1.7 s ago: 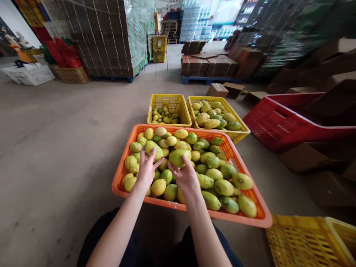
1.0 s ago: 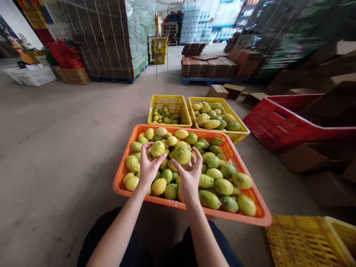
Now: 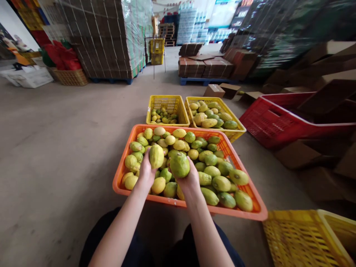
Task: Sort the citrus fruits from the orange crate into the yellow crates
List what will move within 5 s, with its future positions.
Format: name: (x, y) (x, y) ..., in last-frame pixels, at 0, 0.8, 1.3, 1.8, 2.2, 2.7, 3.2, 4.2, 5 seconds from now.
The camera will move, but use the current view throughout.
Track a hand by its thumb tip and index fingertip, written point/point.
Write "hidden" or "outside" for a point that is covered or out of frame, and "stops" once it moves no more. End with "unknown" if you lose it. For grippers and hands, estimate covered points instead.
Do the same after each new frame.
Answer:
small yellow-green citrus fruit: (156, 156) (156, 157) (157, 157) (158, 149) (161, 151) (158, 157) (157, 157) (165, 105) hidden
large green citrus fruit: (179, 165) (179, 162) (177, 159) (181, 156) (180, 155) (185, 160) (179, 160) (201, 168) (215, 125)
left hand: (151, 148)/(154, 145) (148, 148)/(158, 147) (151, 152)/(159, 150) (164, 151)/(154, 141) (169, 155)/(160, 144) (154, 144)/(162, 141) (153, 148)/(159, 144) (154, 113)/(155, 112) (97, 175)/(103, 174)
right hand: (184, 156)/(181, 155) (184, 154)/(176, 151) (183, 155)/(174, 152) (175, 157)/(187, 151) (172, 157)/(189, 150) (192, 154)/(184, 151) (186, 152)/(180, 147) (207, 160)/(201, 153) (222, 118)/(216, 119)

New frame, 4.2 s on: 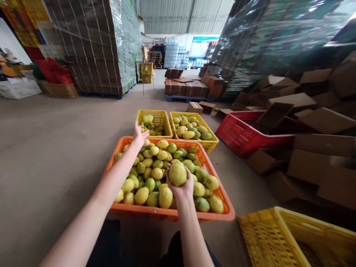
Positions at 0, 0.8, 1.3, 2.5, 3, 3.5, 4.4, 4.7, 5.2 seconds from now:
large green citrus fruit: (177, 174) (189, 136) hidden hidden hidden hidden hidden hidden hidden
large pale yellow citrus fruit: hidden hidden hidden (138, 169) (121, 157) (100, 167) (122, 163) (130, 167) (136, 172)
blemished yellow-green citrus fruit: hidden hidden hidden hidden hidden (145, 172) (156, 149) (157, 169) (156, 174)
left hand: (138, 125)/(140, 125) (79, 185)/(85, 185) (78, 184)/(83, 184) (108, 165)/(113, 166) (116, 153)/(120, 148) (94, 156)/(100, 155) (119, 155)/(123, 154) (128, 157)/(131, 160) (133, 160)/(138, 160)
right hand: (182, 166)/(178, 160) (194, 130)/(190, 131) (194, 141)/(192, 144) (134, 176)/(135, 166) (136, 143)/(138, 146) (142, 173)/(143, 171) (156, 146)/(153, 144) (162, 158)/(154, 161) (158, 162)/(156, 162)

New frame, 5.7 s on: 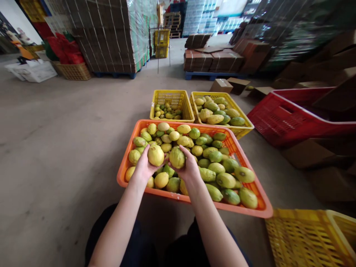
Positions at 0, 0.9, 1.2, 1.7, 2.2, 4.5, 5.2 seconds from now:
large pale yellow citrus fruit: (156, 155) (156, 149) (155, 151) (153, 151) (152, 147) (172, 148) (183, 152)
blemished yellow-green citrus fruit: (177, 157) (178, 154) (178, 155) (176, 154) (173, 153) hidden (165, 149)
left hand: (150, 144)/(157, 146) (149, 141)/(157, 138) (147, 144)/(154, 138) (146, 142)/(155, 138) (142, 140)/(151, 137) (165, 144)/(168, 135) (169, 150)/(165, 140)
right hand: (178, 147)/(176, 147) (183, 144)/(181, 143) (185, 142)/(176, 143) (184, 145)/(176, 144) (180, 145)/(174, 145) (179, 138)/(166, 143) (192, 139)/(172, 145)

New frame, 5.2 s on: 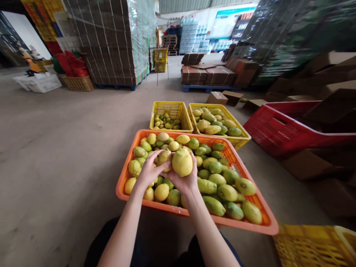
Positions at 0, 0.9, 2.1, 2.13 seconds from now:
large pale yellow citrus fruit: (182, 162) (176, 152) (180, 160) (180, 160)
blemished yellow-green citrus fruit: (165, 159) (156, 152) (160, 158) (160, 158)
left hand: (169, 161)/(165, 150) (163, 158)/(151, 146) (153, 152)/(163, 154) (154, 152)/(163, 153)
right hand: (191, 150)/(172, 155) (169, 159)/(182, 147) (181, 157)/(174, 155) (182, 156)/(175, 155)

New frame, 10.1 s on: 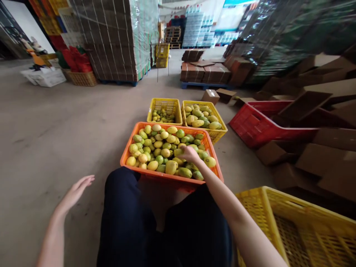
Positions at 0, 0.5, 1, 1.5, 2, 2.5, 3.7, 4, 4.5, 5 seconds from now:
long bumpy green citrus fruit: (180, 153) (201, 163) (207, 158) (199, 158) (184, 153) (179, 154) (177, 159) (175, 160) (178, 159) (187, 150)
plump yellow citrus fruit: hidden hidden hidden (170, 139) (159, 151) hidden (163, 150) (163, 154) (165, 154) (170, 150)
left hand: (92, 177)/(95, 177) (133, 156)/(134, 158) (172, 158)/(166, 151) (170, 133)/(171, 139) (158, 135)/(160, 141) unknown
right hand: (175, 152)/(179, 149) (200, 159)/(197, 154) (200, 150)/(203, 151) (192, 152)/(196, 152) (179, 149)/(182, 145) (175, 154)/(177, 149) (175, 151)/(179, 152) (175, 150)/(176, 154) (178, 151)/(175, 154) (180, 151)/(191, 146)

